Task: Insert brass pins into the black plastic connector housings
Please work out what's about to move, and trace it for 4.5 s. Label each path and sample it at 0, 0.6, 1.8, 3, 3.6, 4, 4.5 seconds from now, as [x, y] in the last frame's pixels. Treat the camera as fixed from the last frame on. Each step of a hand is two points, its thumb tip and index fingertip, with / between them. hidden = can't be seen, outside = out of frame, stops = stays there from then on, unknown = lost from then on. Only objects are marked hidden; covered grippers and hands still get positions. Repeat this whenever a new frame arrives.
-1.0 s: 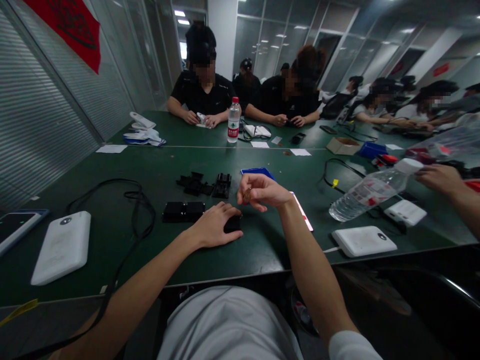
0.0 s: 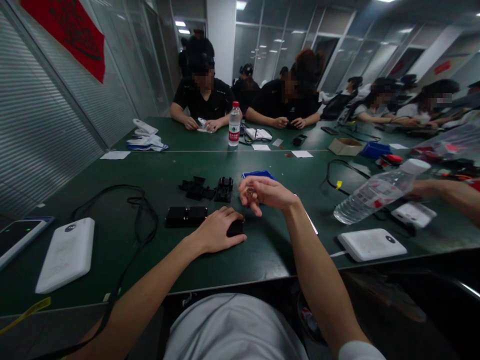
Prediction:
right hand: [255, 184]/[242, 191] [250, 182]/[241, 192] [252, 186]/[240, 192] [249, 201]/[245, 189] [247, 200]/[250, 187] [245, 202]/[249, 188] [244, 201]/[252, 185]

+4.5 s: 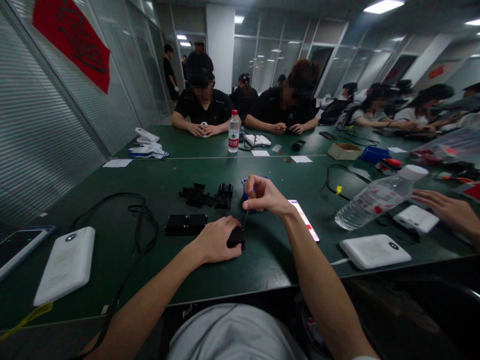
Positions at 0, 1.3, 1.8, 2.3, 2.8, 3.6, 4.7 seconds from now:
right hand: [242, 209]/[251, 193] [241, 204]/[244, 197] [247, 196]/[239, 199] [244, 186]/[244, 187] [249, 187]/[248, 189] [243, 196]/[240, 191] [251, 196]/[251, 197]

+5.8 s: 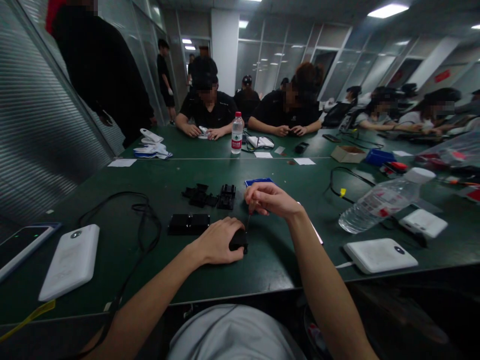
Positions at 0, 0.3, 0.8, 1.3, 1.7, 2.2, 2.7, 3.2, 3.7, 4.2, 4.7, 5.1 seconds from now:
left hand: [242, 248]/[245, 233] [250, 230]/[252, 225] [249, 225]/[252, 224] [249, 225]/[250, 224] [250, 225]/[253, 226] [251, 226]/[251, 228] [249, 226]/[255, 227] [251, 225]/[253, 226] [250, 227]/[254, 229] [250, 227]/[250, 226] stops
right hand: [254, 194]/[249, 199] [253, 190]/[244, 193] [254, 211]/[241, 199] [249, 225]/[237, 207] [251, 227]/[237, 208] [248, 228]/[236, 211] [251, 227]/[235, 207] [250, 228]/[237, 210] [250, 226]/[236, 207] [250, 226]/[237, 207] [251, 226]/[237, 208] [247, 226]/[235, 209]

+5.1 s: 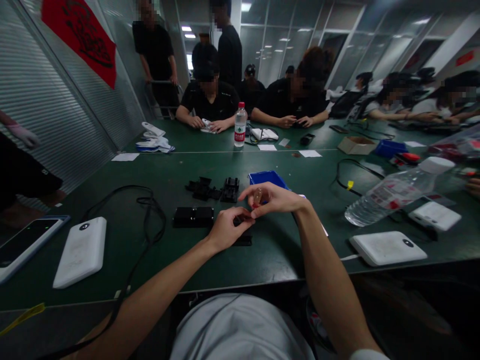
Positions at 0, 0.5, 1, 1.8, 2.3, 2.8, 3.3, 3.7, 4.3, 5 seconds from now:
left hand: [254, 221]/[254, 219] [244, 220]/[254, 212] [253, 218]/[256, 218] [245, 214]/[254, 213] [244, 214]/[252, 212] [253, 218]/[257, 217] [244, 221]/[254, 218] [246, 238]/[252, 221] [248, 239]/[252, 222] [252, 238]/[251, 227]
right hand: [251, 218]/[239, 202] [254, 218]/[241, 201] [255, 220]/[241, 202] [254, 220]/[238, 199] [254, 217]/[245, 205] [254, 220]/[244, 209] [253, 219]/[242, 203] [256, 218]/[244, 205] [254, 216]/[255, 210] [253, 215]/[254, 212]

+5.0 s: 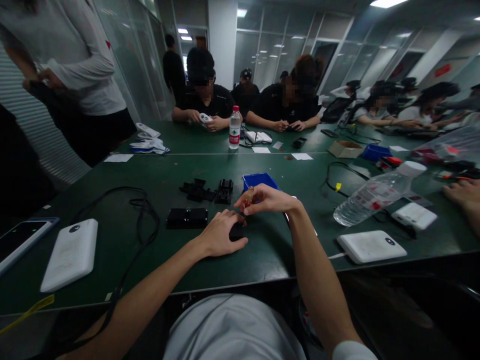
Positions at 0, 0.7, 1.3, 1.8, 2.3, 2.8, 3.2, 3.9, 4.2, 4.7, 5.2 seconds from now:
small screwdriver with amber handle: [247, 202] [248, 202] [249, 203] [249, 203] [250, 202] [249, 202] [249, 203] [250, 191] [253, 174] stops
left hand: [245, 239]/[244, 227] [245, 239]/[244, 227] [245, 240]/[246, 228] [247, 241]/[246, 228] [247, 243]/[246, 226] [247, 242]/[246, 226] [247, 242]/[245, 224] [246, 240]/[246, 225] [248, 238]/[248, 219] [245, 228]/[244, 220] [244, 224]/[243, 217]
right hand: [245, 215]/[246, 213] [246, 215]/[247, 208] [248, 215]/[246, 210] [248, 216]/[239, 204] [248, 216]/[245, 213] [245, 216]/[244, 211] [248, 216]/[237, 203] [248, 196]/[244, 187] [251, 177]/[252, 167] [255, 171]/[258, 165] [256, 168]/[257, 166]

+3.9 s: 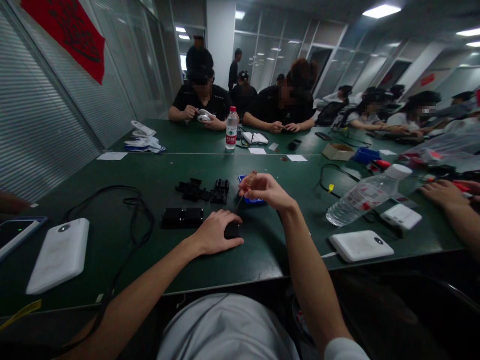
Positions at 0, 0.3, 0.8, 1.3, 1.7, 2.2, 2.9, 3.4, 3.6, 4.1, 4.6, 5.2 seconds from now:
small screwdriver with amber handle: [245, 191] [249, 175] [253, 174] [250, 173] [245, 169] [228, 193] [225, 199] stops
left hand: [241, 240]/[241, 225] [243, 238]/[243, 219] [240, 228]/[240, 220] [239, 223]/[239, 217] [232, 214]/[233, 219] [230, 212]/[230, 217] [239, 226]/[240, 229] [240, 226]/[239, 230] [241, 226]/[238, 230] [240, 224]/[239, 229] [239, 222]/[239, 228] [234, 216]/[236, 225]
right hand: [243, 196]/[240, 187] [247, 177]/[248, 167] [251, 171]/[254, 166] [251, 168]/[252, 167] [243, 176]/[242, 173] [236, 191]/[226, 192] [253, 182]/[245, 178] [250, 196]/[246, 190] stops

